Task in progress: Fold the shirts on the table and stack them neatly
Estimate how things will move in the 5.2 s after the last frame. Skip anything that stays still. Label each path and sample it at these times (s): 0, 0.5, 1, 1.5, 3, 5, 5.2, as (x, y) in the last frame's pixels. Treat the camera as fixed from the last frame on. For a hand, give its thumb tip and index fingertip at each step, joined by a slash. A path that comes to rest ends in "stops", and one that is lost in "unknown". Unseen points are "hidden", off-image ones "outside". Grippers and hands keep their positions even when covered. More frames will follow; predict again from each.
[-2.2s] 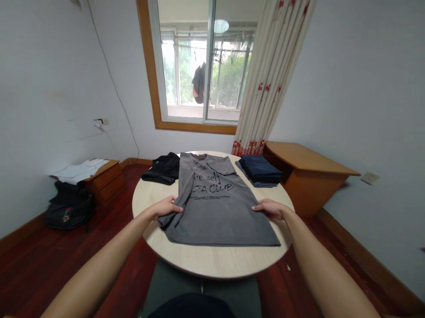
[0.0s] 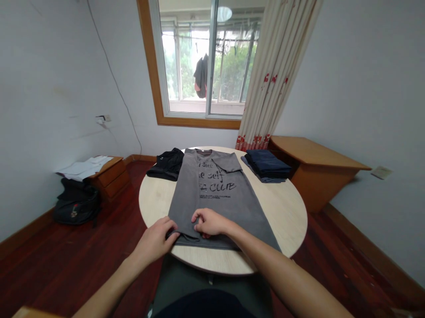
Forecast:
left hand: (178, 232)/(176, 234) (162, 234)/(171, 232) (183, 203)/(187, 200) (183, 210)/(184, 214) (209, 168)/(207, 166) (226, 168)/(227, 167) (224, 163)/(226, 163)
right hand: (196, 229)/(192, 223) (196, 225)/(194, 223) (187, 197)/(187, 190) (187, 213)/(188, 198) (191, 214)/(188, 203) (230, 161)/(230, 160) (224, 159)/(224, 157)

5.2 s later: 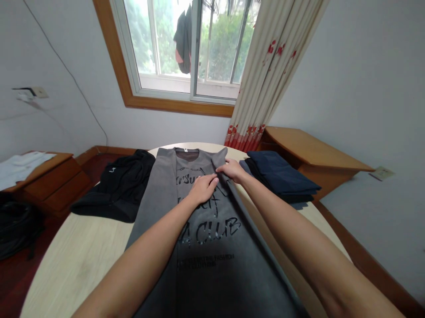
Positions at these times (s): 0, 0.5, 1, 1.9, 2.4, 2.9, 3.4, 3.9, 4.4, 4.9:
gray printed T-shirt: (206, 234) (192, 225) (190, 219) (188, 216) (189, 219) (187, 220) (184, 215) (200, 208) (201, 209) (202, 220)
left hand: (217, 179)/(219, 176) (212, 186)/(212, 185) (202, 178)/(199, 168) (200, 181)/(202, 173) (205, 183)/(203, 173) (194, 173)/(193, 167) (166, 161)/(167, 158) (182, 154)/(177, 148) (193, 180)/(192, 171) (187, 211)/(187, 197)
right hand: (217, 170)/(216, 164) (204, 165)/(205, 162) (211, 155)/(211, 149) (197, 159)/(199, 154) (209, 157)/(211, 155) (212, 161)/(213, 158) (215, 160)/(213, 160) (226, 155)/(223, 153) (226, 151)/(228, 148) (225, 170)/(230, 163)

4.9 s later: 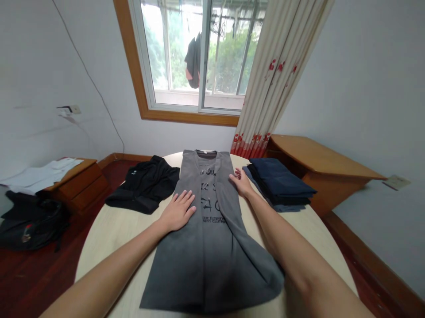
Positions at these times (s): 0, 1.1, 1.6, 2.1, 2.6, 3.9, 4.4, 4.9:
gray printed T-shirt: (207, 216) (206, 227) (216, 240) (214, 245) (213, 234) (213, 236) (212, 258) hidden
left hand: (195, 208)/(195, 197) (165, 308)/(169, 299) outside outside outside (163, 275)/(177, 266) (158, 297)/(169, 289) unknown
right hand: (229, 175)/(234, 168) (256, 279)/(255, 254) (297, 315)/(277, 286) outside/(263, 312) (236, 260)/(235, 237) (266, 276)/(251, 261) (274, 297)/(262, 292) unknown

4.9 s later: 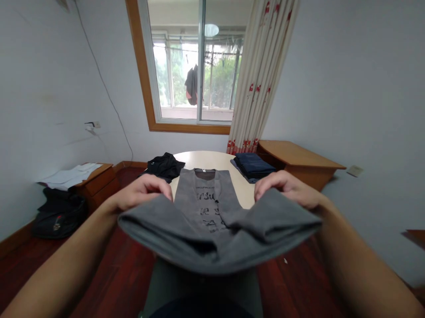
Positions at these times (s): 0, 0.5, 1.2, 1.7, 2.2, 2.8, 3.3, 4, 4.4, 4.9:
gray printed T-shirt: (212, 221) (208, 197) (208, 197) (207, 197) (207, 194) (207, 194) (207, 194) (211, 218) stops
left hand: (165, 197)/(168, 200) (185, 174)/(181, 180) (186, 169)/(186, 170) (186, 171)/(183, 165) (199, 189)/(201, 185) (192, 212)/(192, 201) (178, 206)/(180, 203) (186, 184)/(181, 189) (186, 181)/(182, 185) (206, 192)/(205, 186)
right hand: (263, 197)/(253, 198) (226, 176)/(230, 180) (227, 173)/(226, 173) (229, 175)/(226, 171) (217, 184)/(217, 181) (223, 204)/(225, 195) (235, 204)/(235, 201) (230, 183)/(235, 189) (230, 180)/(231, 185) (209, 189)/(210, 183)

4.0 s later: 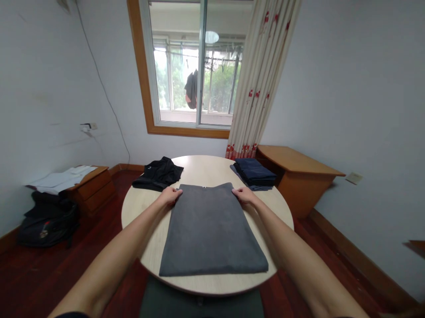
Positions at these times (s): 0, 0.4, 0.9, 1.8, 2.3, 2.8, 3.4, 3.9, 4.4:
gray printed T-shirt: (210, 228) (210, 228) (209, 228) (209, 227) (211, 223) (206, 198) (207, 197) (206, 199) (206, 201)
left hand: (184, 190)/(178, 196) (183, 187)/(179, 191) (204, 200)/(204, 193) (167, 236)/(181, 225) (173, 235)/(182, 232) (184, 190)/(182, 188) (182, 197)/(179, 189) (178, 207)/(176, 199) (187, 181)/(183, 185)
right hand: (231, 190)/(235, 197) (230, 187)/(231, 192) (208, 197)/(209, 189) (245, 228)/(236, 217) (246, 231)/(239, 227) (231, 192)/(233, 193) (235, 198)/(237, 192) (239, 204)/(240, 199) (227, 183)/(230, 181)

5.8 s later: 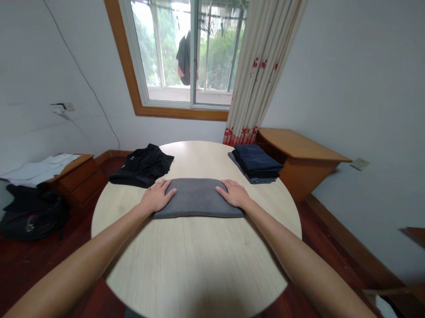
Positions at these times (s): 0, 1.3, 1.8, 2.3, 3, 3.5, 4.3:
gray printed T-shirt: (197, 197) (212, 216) (268, 162) (255, 161) stops
black shirt with white logo: (142, 166) (142, 166) (142, 166) (142, 166) (141, 163) (154, 164) (198, 185)
left hand: (175, 190)/(170, 181) (184, 187)/(182, 177) (258, 188)/(253, 181) (261, 173)/(257, 172) (167, 173)/(159, 162) (169, 177)/(170, 177) (175, 192)/(184, 187)
right hand: (217, 188)/(219, 183) (207, 167)/(204, 165) unknown

